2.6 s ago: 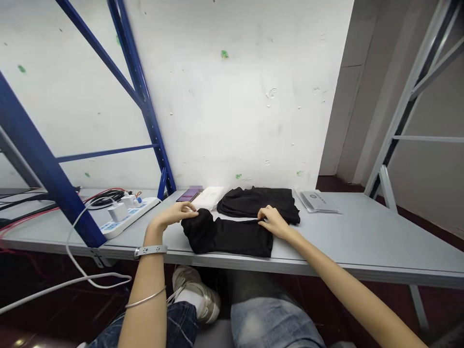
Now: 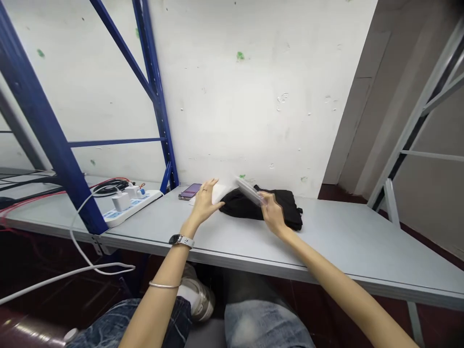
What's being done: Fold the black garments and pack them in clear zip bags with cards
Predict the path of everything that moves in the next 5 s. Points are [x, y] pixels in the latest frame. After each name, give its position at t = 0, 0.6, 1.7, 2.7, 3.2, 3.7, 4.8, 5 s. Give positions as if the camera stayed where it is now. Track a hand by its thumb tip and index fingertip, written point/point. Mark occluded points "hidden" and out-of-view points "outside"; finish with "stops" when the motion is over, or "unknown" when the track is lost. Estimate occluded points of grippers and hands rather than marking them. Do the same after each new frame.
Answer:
black garment: hidden hidden hidden hidden hidden [218, 241] [254, 249] [259, 243]
clear zip bag with card: [250, 191] [246, 217] [231, 229] [220, 232] [219, 234] [217, 233] [210, 218] [198, 198]
left hand: [221, 202]/[219, 182] [226, 216]/[233, 217] [215, 235]/[212, 239] [188, 238]/[186, 243] [197, 243]/[196, 242] [202, 235]/[200, 241] [173, 215]/[193, 209] [166, 197]/[179, 188]
right hand: [264, 204]/[261, 198] [255, 229]/[257, 231] [247, 239]/[250, 247] [252, 244]/[252, 251] [246, 248]/[247, 248] [236, 246]/[227, 247] [263, 237]/[257, 241] [268, 237]/[262, 238]

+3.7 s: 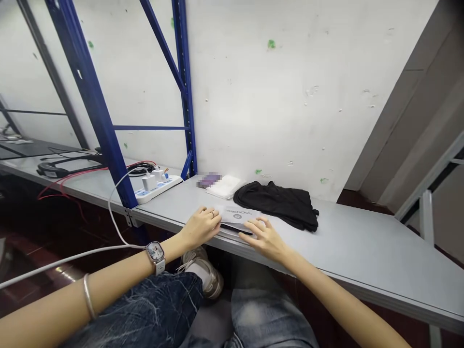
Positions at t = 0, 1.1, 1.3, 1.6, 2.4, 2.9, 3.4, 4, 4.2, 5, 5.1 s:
black garment: [233, 228] [267, 241] [272, 236] [270, 236] [270, 232] [276, 228] [279, 227] [272, 222] [260, 223] stops
clear zip bag with card: [236, 219] [227, 206] [217, 185] [222, 185] [228, 185] stops
left hand: [219, 221]/[216, 225] [194, 199]/[211, 196] [189, 181]/[201, 175] [204, 186]/[207, 182] [218, 193]/[222, 191] [249, 193]/[252, 195] [278, 231]/[293, 226] [252, 207]/[263, 212] [230, 206]/[238, 208] [218, 198]/[217, 194] [214, 199]/[212, 195]
right hand: [250, 235]/[241, 235] [277, 231]/[271, 234] [282, 232]/[276, 232] [282, 233]/[275, 233] [281, 227]/[274, 228] [287, 220]/[278, 218] [290, 220]/[287, 211] [296, 225]/[290, 221] [299, 226]/[291, 226] [299, 221]/[297, 220] [304, 221]/[302, 220]

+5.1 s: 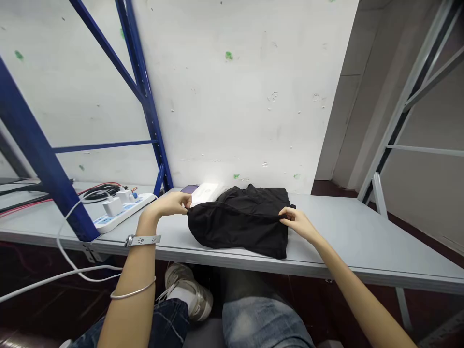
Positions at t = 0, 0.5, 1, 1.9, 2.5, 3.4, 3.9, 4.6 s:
black garment: [238, 230] [250, 232] [259, 175] [252, 202] [254, 205] [254, 214] [256, 214] [259, 208]
left hand: [188, 214]/[186, 210] [204, 215]/[196, 215] [214, 155]/[213, 155] [237, 212]/[238, 204] [241, 217]/[238, 213] [243, 224]/[244, 218] [238, 223]/[243, 217] [233, 216]/[238, 214]
right hand: [281, 220]/[279, 219] [295, 218]/[293, 217] [299, 147]/[298, 147] [257, 209]/[256, 200] [257, 216]/[255, 210] [240, 189]/[233, 188] [234, 189]/[229, 181] [234, 209]/[234, 202]

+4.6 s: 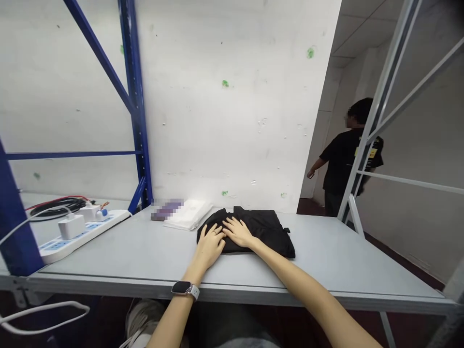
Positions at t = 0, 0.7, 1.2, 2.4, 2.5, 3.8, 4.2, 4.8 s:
black garment: [250, 230] [246, 225] [246, 225] [245, 223] [246, 223] [236, 253] [236, 261] [225, 260]
left hand: [222, 239]/[227, 237] [221, 243]/[226, 232] [219, 246]/[226, 233] [211, 224]/[216, 226] [211, 222]/[216, 223] [176, 272]/[181, 277] [187, 241]/[181, 243] [180, 250]/[165, 260]
right hand: [224, 230]/[223, 222] [221, 224]/[221, 217] [227, 220]/[224, 210] [280, 236]/[271, 231] [280, 232]/[272, 229] [282, 275]/[284, 286] [278, 247]/[281, 256] [254, 240]/[249, 235]

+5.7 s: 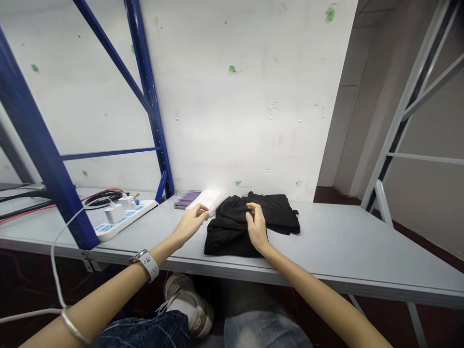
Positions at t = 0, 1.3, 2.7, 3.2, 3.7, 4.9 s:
black garment: [232, 234] [221, 241] [228, 247] [234, 245] stops
clear zip bag with card: [207, 200] [207, 200] [209, 203] [202, 229] [204, 228] [197, 240]
left hand: [211, 214]/[209, 215] [225, 227]/[228, 222] [202, 210]/[200, 213] [205, 244]/[196, 250] [211, 241]/[202, 241] [210, 239]/[211, 244]
right hand: [247, 215]/[243, 207] [247, 217]/[242, 215] [232, 256]/[225, 247] [225, 281]/[223, 252] [225, 277]/[225, 238] [227, 270]/[219, 249]

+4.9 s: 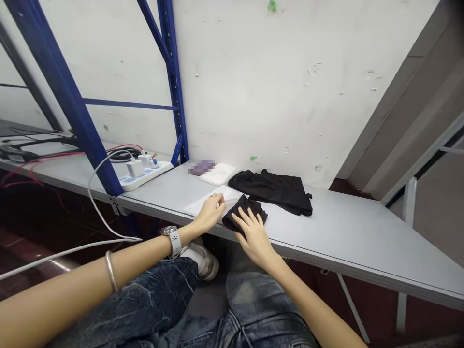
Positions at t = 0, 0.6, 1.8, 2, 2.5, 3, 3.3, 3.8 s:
black garment: [244, 213] [244, 205] [239, 195] [247, 199] [267, 231] [273, 224] stops
clear zip bag with card: [211, 202] [221, 199] [231, 194] [246, 196] [269, 217] [279, 214] stops
left hand: [223, 205]/[223, 209] [228, 207]/[230, 211] [237, 205]/[245, 200] [243, 198]/[247, 201] [276, 221]/[275, 227] [261, 231]/[261, 231] [254, 228]/[248, 234] [243, 226]/[239, 233]
right hand: [236, 233]/[230, 215] [226, 224]/[220, 212] [224, 207]/[218, 203] [234, 207]/[226, 206] [271, 229]/[262, 224] [268, 224]/[272, 214] [265, 237]/[261, 232] [259, 230]/[257, 236]

